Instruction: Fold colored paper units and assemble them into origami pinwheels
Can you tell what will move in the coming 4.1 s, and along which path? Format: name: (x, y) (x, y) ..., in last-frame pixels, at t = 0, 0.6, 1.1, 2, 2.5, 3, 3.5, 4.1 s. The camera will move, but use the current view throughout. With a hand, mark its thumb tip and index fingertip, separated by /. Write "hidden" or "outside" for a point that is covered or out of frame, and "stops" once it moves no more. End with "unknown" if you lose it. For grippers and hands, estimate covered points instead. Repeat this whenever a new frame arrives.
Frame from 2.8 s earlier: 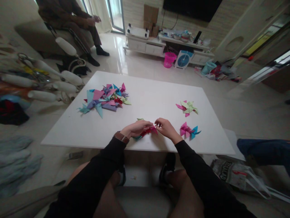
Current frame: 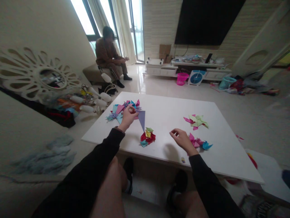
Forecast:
purple paper airplane: (142, 118) (166, 120) (160, 112) (158, 111) hidden hidden hidden hidden
pink paper airplane: hidden (132, 117) (132, 117) (144, 117) (161, 112) (160, 112) stops
light blue paper airplane: (120, 118) (120, 118) (120, 118) (120, 118) (120, 118) (122, 119) (136, 113) hidden
left hand: (139, 114)/(134, 110) (151, 126)/(150, 123) (133, 123)/(132, 121) (143, 120)/(141, 119) (124, 122)/(119, 121) (124, 126)/(123, 125) (132, 122)/(133, 121) (140, 122)/(142, 119)
right hand: (171, 133)/(171, 135) (165, 119)/(168, 120) (162, 110)/(167, 108) (146, 118)/(145, 114) (162, 111)/(165, 109) (164, 113)/(165, 111) (142, 115)/(143, 116) unknown

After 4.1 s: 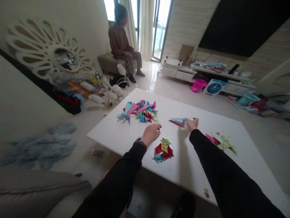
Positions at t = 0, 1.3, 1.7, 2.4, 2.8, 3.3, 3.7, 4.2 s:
red paper crane: hidden (258, 166) (239, 197) (231, 189) (233, 188) stops
light blue paper crane: hidden (167, 123) (209, 160) (215, 171) stops
purple paper crane: hidden hidden hidden hidden hidden (153, 112) (159, 112) (170, 123)
light green paper crane: hidden hidden hidden hidden (152, 116) (152, 116) (161, 118) (172, 133)
left hand: (158, 131)/(161, 128) (163, 125)/(166, 125) (206, 162)/(209, 164) (212, 163)/(214, 162) (173, 138)/(176, 138) (163, 127)/(165, 126) (160, 124)/(159, 122) (172, 128)/(169, 126)

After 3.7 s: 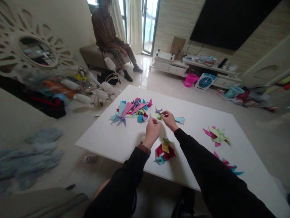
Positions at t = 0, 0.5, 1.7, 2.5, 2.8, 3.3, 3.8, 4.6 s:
purple paper crane: (158, 111) (172, 123) (249, 177) (252, 181) stops
light green paper crane: (159, 117) (173, 132) (181, 149) (187, 155) (195, 154) (210, 162) stops
light blue paper crane: (115, 119) (115, 119) (115, 119) (115, 119) (115, 119) (115, 119) (140, 128) (204, 152)
purple paper crane: (121, 119) (121, 119) (121, 119) (121, 119) (121, 119) (119, 119) (117, 118) (200, 164)
left hand: (160, 124)/(158, 122) (174, 128)/(170, 126) (182, 139)/(185, 141) (189, 145)/(191, 148) (187, 143)/(187, 144) (138, 121)/(134, 113) (119, 124)/(120, 119) (206, 159)/(202, 152)
right hand: (161, 117)/(161, 115) (175, 134)/(174, 131) (250, 175)/(250, 173) (200, 163)/(196, 158) (203, 156)/(201, 157) (215, 158)/(214, 155) (219, 162)/(218, 161) (213, 154)/(209, 152)

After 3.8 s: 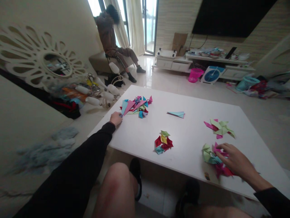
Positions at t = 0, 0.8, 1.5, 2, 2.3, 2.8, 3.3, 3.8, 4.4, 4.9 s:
light blue paper crane: (140, 122) (197, 140) (239, 147) (222, 159) (222, 159) (222, 159) (222, 159) hidden hidden hidden
purple paper crane: (121, 115) (189, 148) (203, 146) (216, 166) (216, 170) (215, 169) (215, 166) (216, 168) (216, 168) hidden
light blue paper airplane: (125, 106) (125, 106) (125, 106) (125, 106) (125, 106) (125, 106) (125, 106) (138, 111) (144, 110) (184, 126)
left hand: (122, 120)/(123, 116) (193, 144)/(192, 138) (203, 146)/(204, 147) (214, 163)/(212, 159) (210, 168)/(212, 165) (200, 158)/(204, 156) (197, 150)/(199, 148) (140, 116)/(138, 115) (143, 113)/(145, 110) (181, 129)/(180, 126)
right hand: (215, 151)/(215, 150) (201, 140)/(200, 139) (241, 152)/(239, 152) (260, 168)/(251, 163) (228, 176)/(226, 172) (218, 175)/(216, 178) (216, 174)/(213, 168) (223, 174)/(220, 165) (219, 161)/(216, 156) (185, 128)/(186, 129)

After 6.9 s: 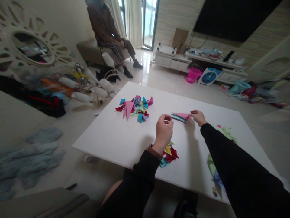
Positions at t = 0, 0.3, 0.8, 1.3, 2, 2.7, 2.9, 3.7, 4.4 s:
pink paper airplane: (183, 116) (181, 116) (176, 117) (179, 119) stops
pink paper airplane: (129, 108) (129, 108) (129, 108) (129, 108) (129, 109) (131, 108) (141, 110) (188, 121) (194, 127)
left hand: (171, 122)/(172, 119) (171, 122)/(172, 119) (171, 122)/(172, 119) (166, 118)/(166, 114) (151, 114)/(152, 114) (154, 110)/(154, 107) (160, 115)/(161, 110) (185, 133)/(187, 132) (183, 138)/(183, 133)
right hand: (190, 113)/(191, 112) (182, 120)/(180, 117) (183, 121)/(179, 118) (152, 117)/(149, 114) (150, 116)/(142, 111) (145, 114)/(141, 110) unknown

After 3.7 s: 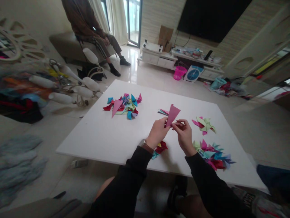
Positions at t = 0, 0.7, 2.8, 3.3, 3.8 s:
pink paper airplane: (173, 114) (178, 119) (163, 113) (163, 113) hidden
pink paper airplane: (116, 107) (116, 107) (114, 106) (135, 97) (162, 106)
left hand: (171, 125)/(172, 124) (169, 130)/(169, 125) (126, 110)/(128, 108) (135, 109)/(135, 103) (155, 116)/(158, 113)
right hand: (172, 124)/(177, 122) (182, 119)/(185, 119) (128, 109)/(124, 104) (133, 111)/(136, 110) (155, 113)/(158, 112)

